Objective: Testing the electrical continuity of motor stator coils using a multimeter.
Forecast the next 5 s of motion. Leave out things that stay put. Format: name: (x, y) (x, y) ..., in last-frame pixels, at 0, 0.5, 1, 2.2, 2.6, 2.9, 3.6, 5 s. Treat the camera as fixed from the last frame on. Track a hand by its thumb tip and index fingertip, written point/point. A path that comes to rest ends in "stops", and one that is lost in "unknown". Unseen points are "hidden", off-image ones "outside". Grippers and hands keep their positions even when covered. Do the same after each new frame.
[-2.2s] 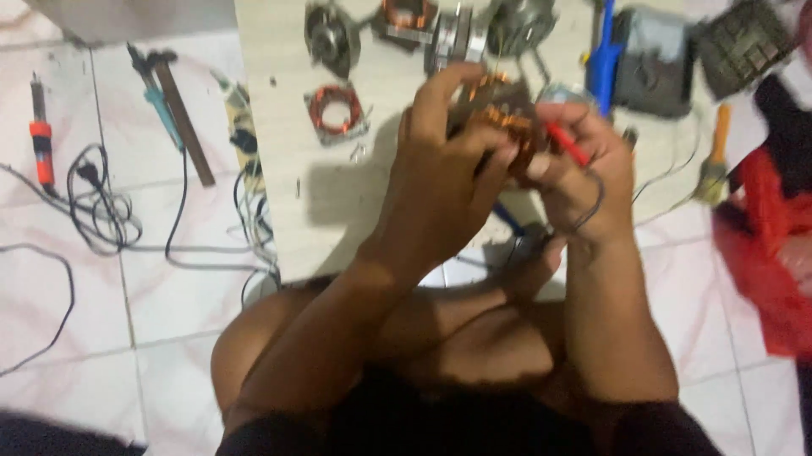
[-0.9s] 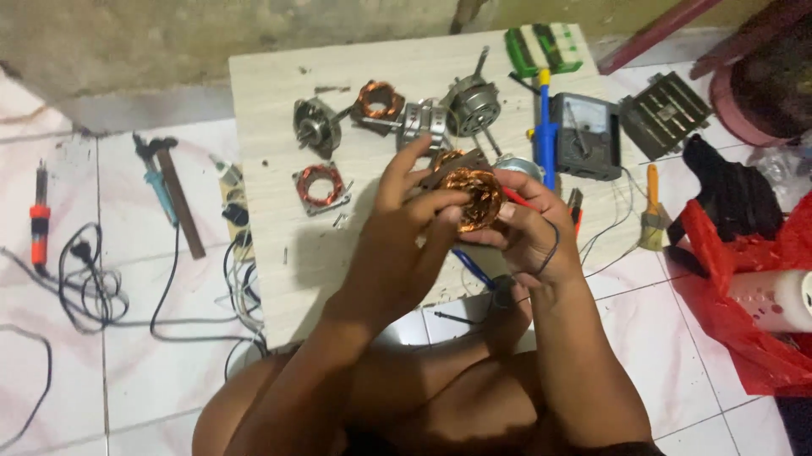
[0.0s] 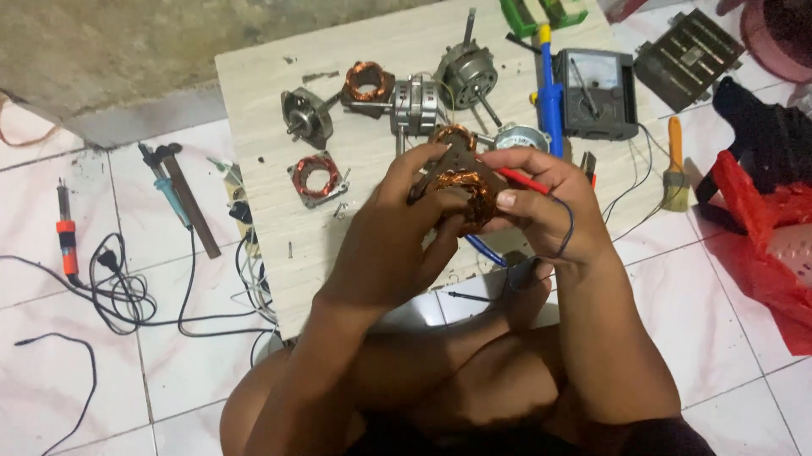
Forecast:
copper-wound motor stator: (462, 190) (455, 185) (467, 166) (436, 190) (439, 191) (442, 193) (446, 203) (438, 195)
red multimeter probe: (520, 180) (520, 175) hidden (528, 210) (528, 204) stops
left hand: (456, 221)/(462, 206) (456, 211)/(452, 213) (474, 241)/(427, 131) (351, 166)/(429, 131) (361, 165)/(431, 132) (367, 166)/(434, 134) (389, 165)/(449, 143) (372, 164)/(446, 149)
right hand: (508, 200)/(489, 161) (507, 196)/(487, 159) (514, 171)/(488, 146) (500, 200)/(505, 186) (498, 195)/(503, 190) (495, 194)/(501, 189) (495, 204)/(498, 194) (491, 194)/(502, 189)

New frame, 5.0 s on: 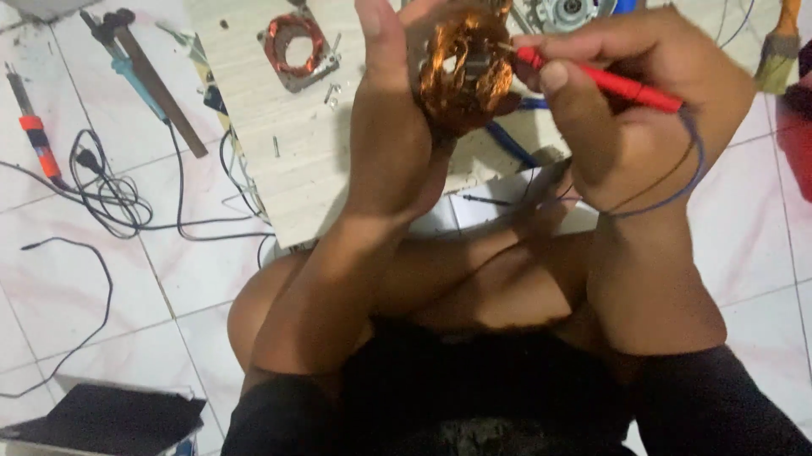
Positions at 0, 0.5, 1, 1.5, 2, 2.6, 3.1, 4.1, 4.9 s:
copper-wound motor stator: (464, 70) (469, 78) (473, 85) (471, 85) (470, 85) (460, 82) (458, 82) (448, 86) (446, 93)
red multimeter probe: (603, 80) (590, 87) (587, 84) (581, 93) (584, 93) (581, 77) (564, 90) hidden hidden
left hand: (360, 17)/outside (377, 29)/outside (386, 21)/(481, 2) (390, 19)/(483, 4) (399, 20)/(479, 5) (370, 9)/outside (374, 12)/(468, 2) (374, 71)/(422, 13) (392, 53)/(422, 25)
right hand: (545, 66)/(564, 57) (543, 74)/(553, 58) (534, 88)/(542, 65) (534, 95)/(538, 75) (533, 98)/(535, 74) (535, 86)/(536, 62) (520, 95)/(523, 70) (494, 72)/(496, 57) (495, 70)/(485, 72)

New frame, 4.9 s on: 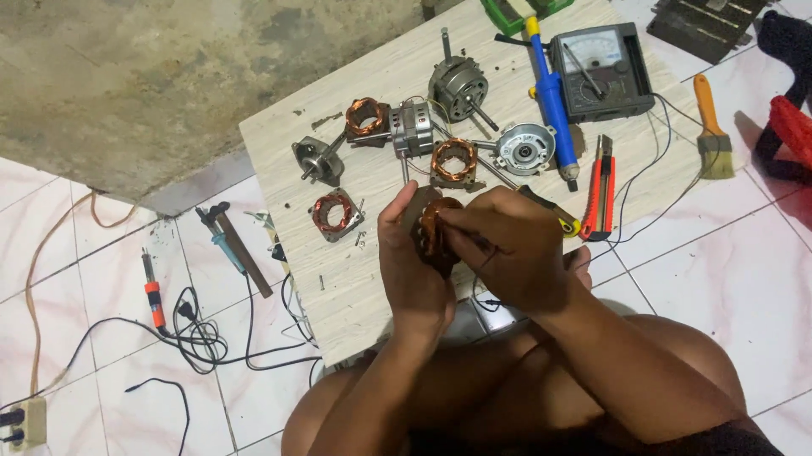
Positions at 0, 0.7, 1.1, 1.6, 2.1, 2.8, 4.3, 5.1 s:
red multimeter probe: hidden hidden (492, 223) hidden hidden (518, 210) (507, 209) (497, 207)
left hand: (387, 216)/(412, 188) (408, 227)/(416, 192) (408, 221)/(418, 191) (415, 215)/(426, 183) (411, 210)/(432, 177) (411, 198)/(435, 171) (402, 197)/(430, 174) (387, 199)/(418, 171)
right hand: (450, 218)/(443, 221) (447, 216)/(452, 216) (448, 218)/(450, 215) (452, 211)/(459, 216) (459, 213)/(464, 208) (462, 203)/(472, 199) (454, 210)/(464, 205) (446, 201)/(454, 198)

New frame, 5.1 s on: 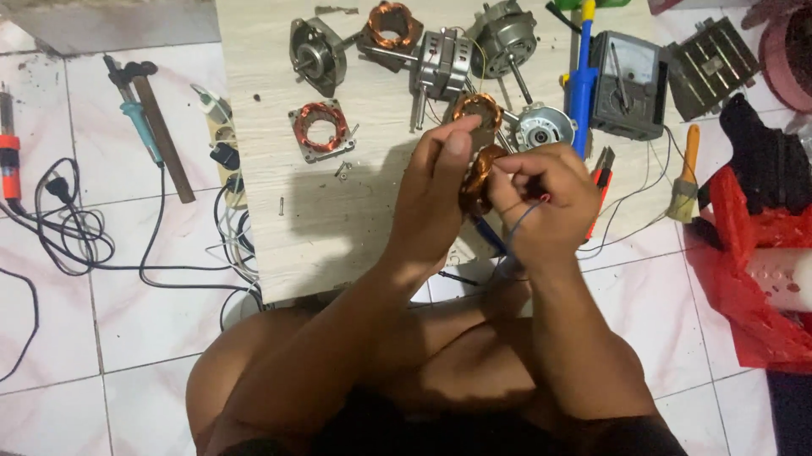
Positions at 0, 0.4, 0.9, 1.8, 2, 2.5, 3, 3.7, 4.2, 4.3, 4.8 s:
copper-wound motor stator: (478, 177) (476, 177) (465, 188) (465, 180) (466, 184) (477, 193) (474, 195) (472, 180) (468, 182) (467, 178) (459, 177)
red multimeter probe: (543, 199) (543, 196) (527, 206) (565, 211) (556, 209) (555, 204) (547, 210) (542, 231) (531, 234) (531, 234) (542, 240)
left hand: (460, 141)/(478, 125) (457, 140)/(477, 127) (423, 137)/(464, 131) (412, 129)/(471, 119) (419, 131)/(472, 122) (432, 140)/(487, 137) (422, 132)/(485, 134) (426, 161)/(460, 132) (425, 168)/(456, 131) (417, 162)/(454, 129) (388, 140)/(455, 122)
right hand: (488, 171)/(499, 171) (489, 174)/(498, 173) (478, 180)/(487, 176) (537, 205)/(539, 189) (527, 196)/(531, 185) (523, 194)/(520, 191) (518, 194)/(517, 188) (484, 206)/(481, 194) (475, 208)/(473, 209) (476, 214)/(473, 213) (490, 195)/(491, 180)

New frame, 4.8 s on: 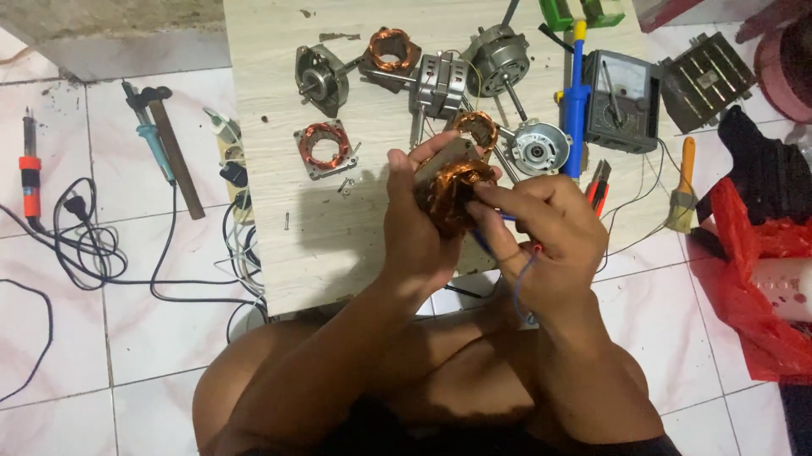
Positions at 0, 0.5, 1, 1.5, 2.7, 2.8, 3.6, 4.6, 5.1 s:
copper-wound motor stator: (454, 187) (473, 190) (483, 192) (486, 199) (475, 198) (473, 199) (471, 192) (471, 199) (462, 197)
red multimeter probe: (534, 247) (534, 219) (542, 217) (546, 214) (538, 210) (536, 206) (529, 215) (523, 219) (518, 217)
left hand: (384, 154)/(449, 134) (442, 171)/(459, 151) (463, 179)/(472, 149) (460, 162)/(470, 148) (445, 166)/(458, 157) (441, 166)/(457, 159) (441, 159)/(454, 151) (434, 160)/(457, 155) (428, 164)/(449, 154)
right hand: (483, 204)/(483, 190) (485, 202)/(488, 187) (501, 192)/(504, 181) (493, 190)/(502, 192) (479, 199)/(490, 190) (481, 201)/(488, 190) (484, 207)/(482, 190) (484, 187)/(488, 187) (475, 195)/(478, 191)

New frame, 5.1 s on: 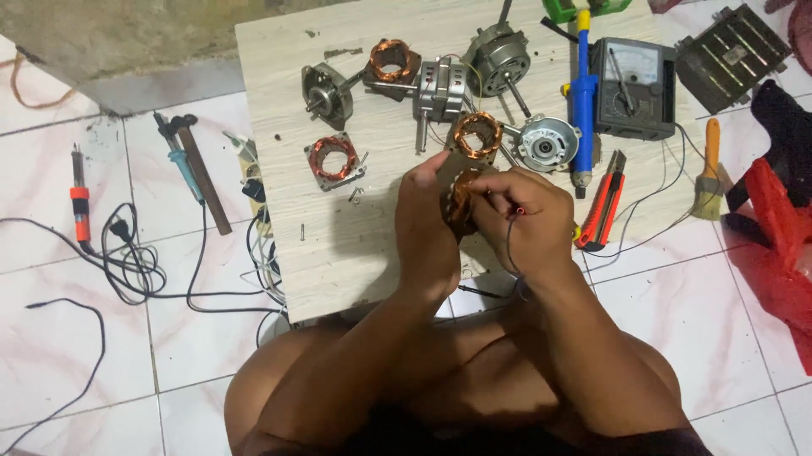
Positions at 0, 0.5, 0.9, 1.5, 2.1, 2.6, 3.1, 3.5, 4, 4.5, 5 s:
copper-wound motor stator: (459, 196) (454, 199) (452, 193) (449, 194) (447, 197) (450, 192) (471, 161) (467, 159) (458, 160) (465, 165) (469, 162)
red multimeter probe: (518, 210) (531, 215) (543, 219) (563, 227) (499, 215) (497, 216) (502, 211) (497, 208) (492, 203) (503, 209) (505, 206)
left hand: (420, 167)/(445, 155) (422, 175)/(435, 159) (420, 166)/(431, 149) (385, 153)/(450, 146) (380, 125)/(467, 161) (375, 123)/(448, 166) (478, 172)/(482, 162) (477, 170)/(474, 163) (469, 168)/(465, 169) (472, 167)/(468, 163) (465, 163)/(475, 156)
right hand: (473, 192)/(474, 188) (464, 204)/(466, 193) (461, 217)/(466, 187) (494, 192)/(511, 178) (456, 232)/(469, 152) (448, 218)/(465, 153) (462, 179)/(495, 132) (459, 181)/(490, 132) (454, 203)/(488, 133) (455, 183)/(490, 129) (458, 189)/(494, 128)

